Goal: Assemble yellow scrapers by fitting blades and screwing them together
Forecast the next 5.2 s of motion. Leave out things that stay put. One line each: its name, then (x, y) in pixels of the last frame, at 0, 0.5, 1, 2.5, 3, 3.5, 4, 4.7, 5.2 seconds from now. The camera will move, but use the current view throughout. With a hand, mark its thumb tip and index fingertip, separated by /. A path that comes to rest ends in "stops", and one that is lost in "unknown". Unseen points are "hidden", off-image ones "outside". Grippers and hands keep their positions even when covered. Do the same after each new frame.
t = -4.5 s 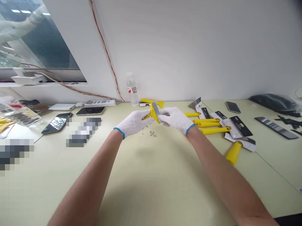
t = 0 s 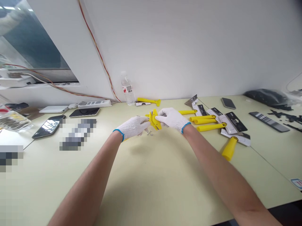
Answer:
yellow scraper handle: (150, 120) (151, 121) (151, 121) (150, 119) (150, 118) (148, 116) (131, 110) (137, 114) (139, 115)
metal scraper blade: (154, 119) hidden hidden (159, 123) (158, 120) (156, 118) (137, 108) (144, 113) (145, 115)
yellow blade clamp plate: (157, 119) (155, 120) (155, 120) (155, 120) (154, 118) (153, 117) (135, 109) (141, 115) (142, 116)

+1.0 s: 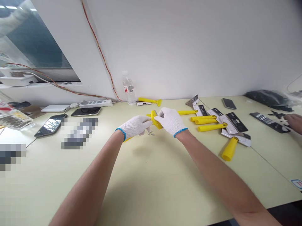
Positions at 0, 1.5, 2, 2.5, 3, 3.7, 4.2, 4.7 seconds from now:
yellow scraper handle: (152, 121) (151, 119) (151, 118) (150, 116) (132, 110) (139, 114) (140, 115) (142, 117)
metal scraper blade: hidden (160, 123) (159, 119) (158, 117) (139, 108) (145, 113) (146, 114) (148, 116)
yellow blade clamp plate: (156, 120) (156, 120) (155, 118) (154, 117) (137, 109) (143, 114) (144, 115) (145, 117)

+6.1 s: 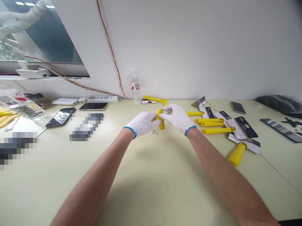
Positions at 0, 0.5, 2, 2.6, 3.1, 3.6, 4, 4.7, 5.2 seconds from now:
yellow scraper handle: (157, 118) (158, 119) (157, 113) (154, 111) (154, 108) (157, 107) (158, 110) (141, 106) (139, 103)
metal scraper blade: (164, 122) (165, 123) (164, 117) (160, 109) (159, 107) (164, 103) (164, 106) (152, 102) (144, 98)
yellow blade clamp plate: (161, 121) (161, 121) (160, 115) (157, 112) (157, 108) (161, 106) (161, 109) (144, 103) (141, 100)
left hand: (160, 121)/(153, 125) (161, 122)/(156, 126) (160, 117)/(154, 122) (157, 116)/(153, 123) (156, 112)/(152, 118) (154, 113)/(159, 102) (154, 114)/(157, 107) (144, 107)/(143, 111) (141, 106)/(139, 109)

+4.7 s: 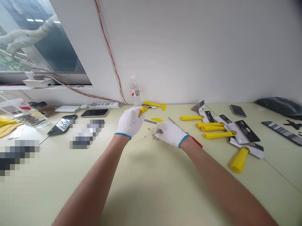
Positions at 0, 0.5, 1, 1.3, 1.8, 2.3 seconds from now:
yellow scraper handle: (141, 112) (139, 109) (139, 117) (141, 119) (144, 122) (145, 122)
metal scraper blade: (152, 108) (144, 104) (147, 107) (148, 110) (150, 111) (153, 111)
yellow blade clamp plate: (144, 109) (141, 106) (145, 110) (148, 113) (149, 114) (152, 114)
left hand: (144, 113)/(143, 117) (141, 112)/(139, 115) (147, 118)/(141, 122) (150, 119)/(146, 122) (153, 120)/(147, 124) (155, 122)/(151, 126)
right hand: (159, 133)/(158, 135) (154, 137)/(155, 139) (155, 123)/(156, 124) (160, 119)/(156, 115) (163, 120)/(161, 119) (163, 118)/(159, 119)

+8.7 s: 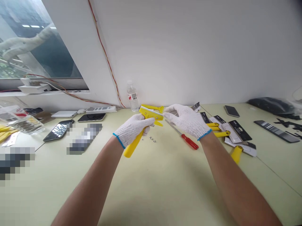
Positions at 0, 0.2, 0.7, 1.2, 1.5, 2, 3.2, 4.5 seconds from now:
yellow scraper handle: hidden (138, 122) (133, 119) (136, 119) (137, 119) (141, 120) stops
metal scraper blade: hidden (145, 111) (138, 110) (140, 112) (141, 112) (145, 113) stops
yellow blade clamp plate: hidden (144, 114) (137, 113) (139, 114) (140, 114) (144, 116) stops
red-handled screwdriver: (183, 136) (183, 136) (179, 130) (171, 137) (172, 137) (174, 139) (174, 138) hidden
right hand: (165, 116)/(168, 114) (175, 128)/(184, 128) (179, 134)/(182, 136) (171, 138)/(174, 143) (170, 138)/(173, 142) (172, 142)/(176, 147) (173, 139)/(177, 145) unknown

